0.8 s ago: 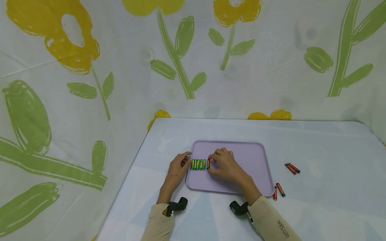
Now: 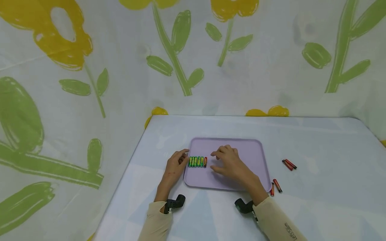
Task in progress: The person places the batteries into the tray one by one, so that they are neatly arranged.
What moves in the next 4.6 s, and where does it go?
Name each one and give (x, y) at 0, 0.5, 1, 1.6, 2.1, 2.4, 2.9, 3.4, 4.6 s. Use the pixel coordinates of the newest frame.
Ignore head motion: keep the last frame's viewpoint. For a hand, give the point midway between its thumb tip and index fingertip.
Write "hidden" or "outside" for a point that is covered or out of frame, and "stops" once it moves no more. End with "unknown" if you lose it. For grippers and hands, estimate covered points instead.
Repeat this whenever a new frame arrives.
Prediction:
red battery: (272, 189) (272, 189) (272, 189) (272, 189) (274, 189) (275, 187) (266, 175) (253, 167) (227, 161)
right hand: (210, 163) (232, 167) (256, 176) (270, 185) (273, 191) (274, 190) (266, 179) (252, 171) (226, 165)

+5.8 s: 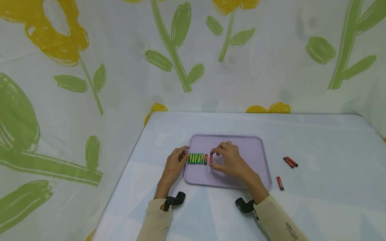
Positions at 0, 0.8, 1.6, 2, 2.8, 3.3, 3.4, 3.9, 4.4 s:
right hand: (210, 162) (208, 161) (207, 161) (207, 160) (231, 162) (247, 169) (252, 170) (272, 176) (280, 185)

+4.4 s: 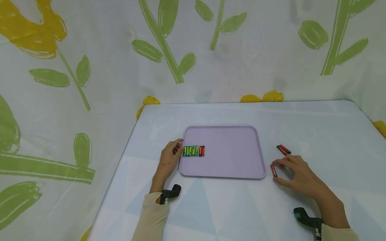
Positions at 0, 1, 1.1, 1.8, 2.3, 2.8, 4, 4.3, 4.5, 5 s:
red battery: (274, 171) (264, 158) (261, 158) (245, 153) (234, 153) (225, 152) (208, 150) stops
right hand: (273, 174) (264, 164) (262, 163) (245, 158) (234, 157) (223, 155) (206, 154) stops

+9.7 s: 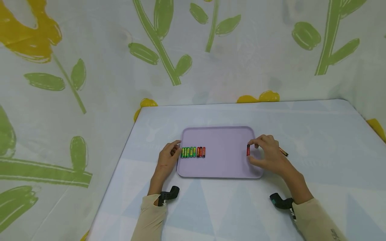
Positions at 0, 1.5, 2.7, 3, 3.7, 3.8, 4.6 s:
red battery: (248, 150) (213, 151) (207, 151) stops
right hand: (248, 153) (213, 153) (207, 154) (206, 154) (215, 152) (219, 152) (256, 153)

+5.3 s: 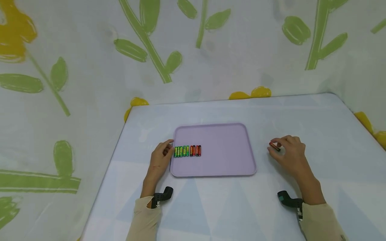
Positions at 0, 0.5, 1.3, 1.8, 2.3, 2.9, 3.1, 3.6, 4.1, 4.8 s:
red battery: (275, 147) (274, 146) (273, 147) (273, 147) (265, 146) (246, 147) (242, 148) (229, 148) (219, 149) (209, 149)
right hand: (270, 147) (276, 148) (275, 150) (273, 149) (265, 149) (246, 150) (241, 151) (229, 152) (218, 152) (208, 152)

